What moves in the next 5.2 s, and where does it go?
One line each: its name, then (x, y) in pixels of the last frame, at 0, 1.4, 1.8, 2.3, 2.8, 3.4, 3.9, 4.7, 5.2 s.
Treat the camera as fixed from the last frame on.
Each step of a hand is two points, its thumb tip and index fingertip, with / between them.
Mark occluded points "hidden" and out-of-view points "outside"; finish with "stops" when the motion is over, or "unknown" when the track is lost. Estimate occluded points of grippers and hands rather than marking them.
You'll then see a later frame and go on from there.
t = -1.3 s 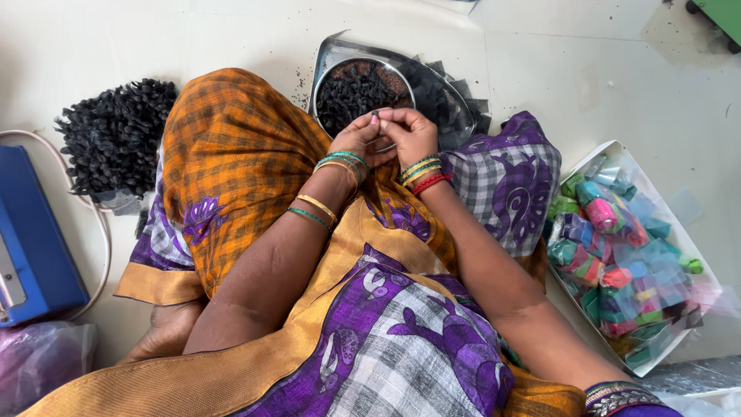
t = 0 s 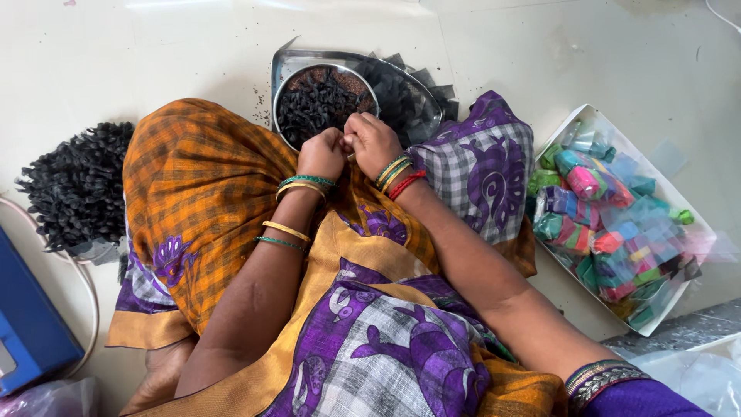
small black fabric piece: hidden hidden (433, 95) (355, 126) (323, 110) (334, 133) (342, 122) (335, 130) (343, 133)
left hand: (342, 142)/(343, 140) (329, 122)/(316, 114) (330, 124)/(325, 116) (355, 131)/(347, 122) (312, 116)/(312, 115) (328, 130)/(330, 126) (326, 130)/(329, 125) (338, 144)/(329, 129) (338, 139)/(337, 132)
right hand: (347, 136)/(351, 135) (394, 110)/(409, 102) (425, 126)/(423, 121) (369, 130)/(366, 123) (343, 150)/(352, 147) (332, 122)/(332, 120) (366, 123)/(354, 113) (347, 133)/(343, 124) (350, 137)/(339, 130)

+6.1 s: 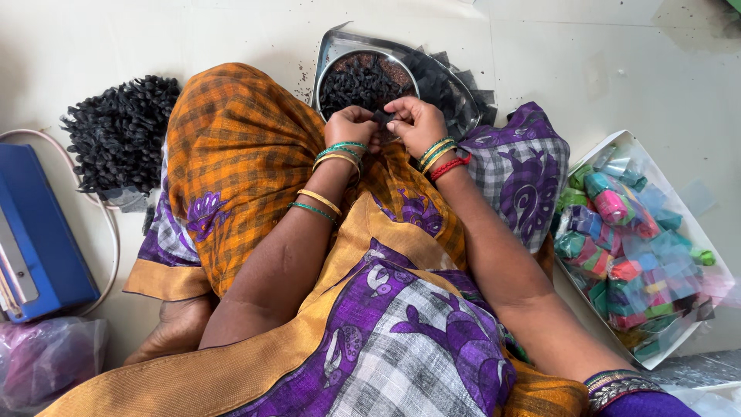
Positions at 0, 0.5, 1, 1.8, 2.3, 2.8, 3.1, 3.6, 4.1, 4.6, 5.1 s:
left hand: (375, 122)/(376, 120) (383, 119)/(380, 113) (384, 123)/(382, 119) (383, 119)/(389, 112) (385, 112)/(391, 108) (376, 115)/(383, 118) (385, 128)/(381, 127) (385, 126)/(385, 129) (389, 132)/(388, 141) (386, 124)/(387, 126) (387, 128)/(384, 132)
right hand: (389, 124)/(388, 111) (393, 118)/(394, 115) (394, 121)/(389, 114) (393, 114)/(393, 108) (395, 115)/(396, 110) (400, 119)/(399, 102) (392, 138)/(382, 118) (393, 124)/(391, 120) (392, 132)/(391, 132) (394, 113)/(396, 125) (407, 103)/(398, 128)

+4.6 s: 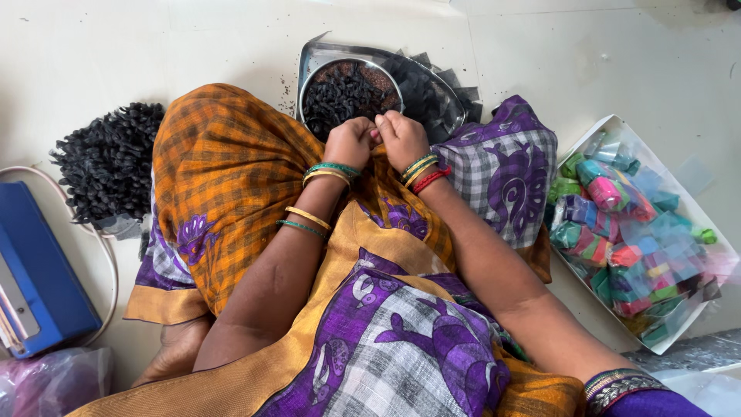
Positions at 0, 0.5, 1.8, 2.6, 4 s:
small black fabric piece: hidden hidden hidden (466, 89) (368, 98)
left hand: (373, 129)/(373, 132) (374, 133)/(371, 138) (339, 100)/(335, 99) (349, 87)/(347, 87) (363, 95)/(359, 99)
right hand: (379, 118)/(382, 130) (390, 107)/(384, 133) (426, 92)/(424, 96) (464, 87)/(472, 85) (398, 162)/(402, 163)

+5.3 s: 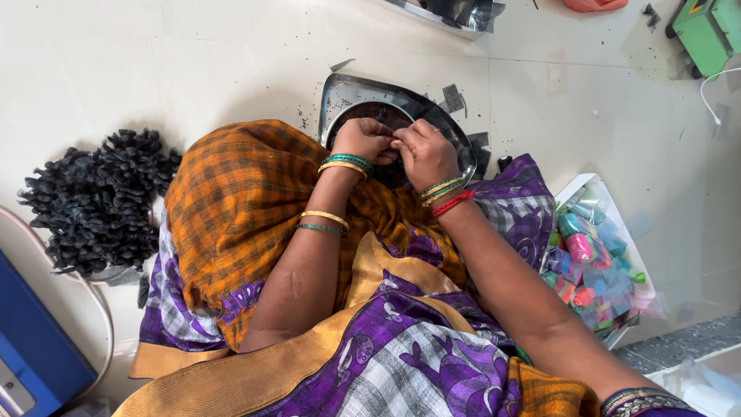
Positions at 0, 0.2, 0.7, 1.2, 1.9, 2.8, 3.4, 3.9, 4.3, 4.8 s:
small black fabric piece: (394, 138) (400, 137) (392, 138) (387, 136) (390, 142) (388, 160) (416, 160) (418, 155) (393, 155) (389, 158)
left hand: (390, 138)/(392, 136) (388, 143)/(391, 141) (392, 144)/(386, 128) (374, 136)/(381, 130) (388, 145)/(386, 137) (374, 171)/(368, 155) (417, 168)/(421, 151) (415, 162)/(421, 155) (391, 156)/(392, 160) (387, 161)/(386, 162)
right hand: (398, 141)/(398, 134) (411, 133)/(409, 122) (400, 132)/(402, 130) (406, 149)/(399, 136) (392, 145)/(393, 138) (401, 161)/(402, 161) (423, 161)/(429, 157) (421, 163)/(430, 153) (405, 166)/(405, 145) (397, 171)/(395, 157)

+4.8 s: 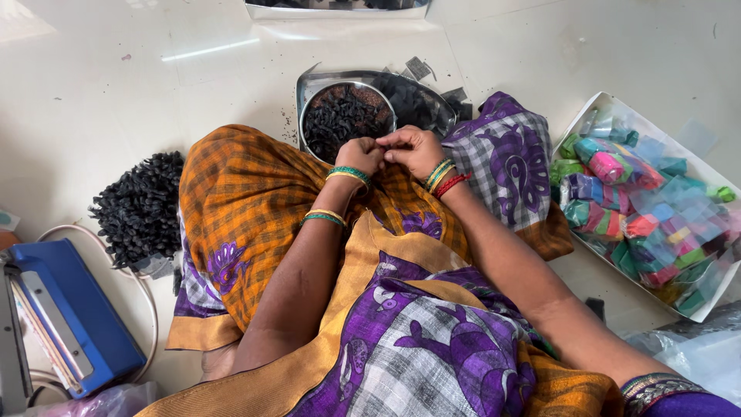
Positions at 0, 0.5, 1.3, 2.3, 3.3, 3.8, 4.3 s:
small black fabric piece: hidden hidden hidden hidden (403, 106) (324, 116) (322, 120)
left hand: (380, 150)/(382, 153) (384, 146)/(384, 149) (378, 151)/(378, 158) (315, 119)/(305, 84) (378, 165)/(374, 161) (327, 121)/(324, 122) (323, 125)/(325, 123)
right hand: (387, 154)/(381, 142) (389, 138)/(392, 142) (383, 147)/(382, 149) (383, 208)/(381, 208) (409, 106)/(411, 105) (362, 138)/(367, 137) (353, 165)/(360, 160)

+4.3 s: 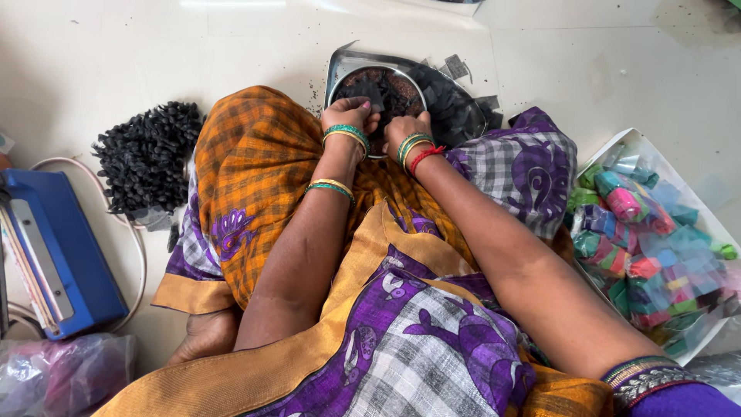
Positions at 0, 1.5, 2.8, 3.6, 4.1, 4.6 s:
small black fabric piece: (367, 96) (394, 126) (394, 120) (393, 127) (396, 121) (387, 114)
left hand: (367, 102)/(368, 100) (389, 137)/(388, 132) (391, 122)/(389, 117) (384, 124)/(372, 115) (396, 126)/(408, 117) (384, 111)/(395, 112)
right hand: (386, 149)/(394, 145) (399, 120)/(400, 120) (397, 127)/(392, 117) (396, 130)/(398, 128) (403, 123)/(408, 119) (397, 127)/(395, 119)

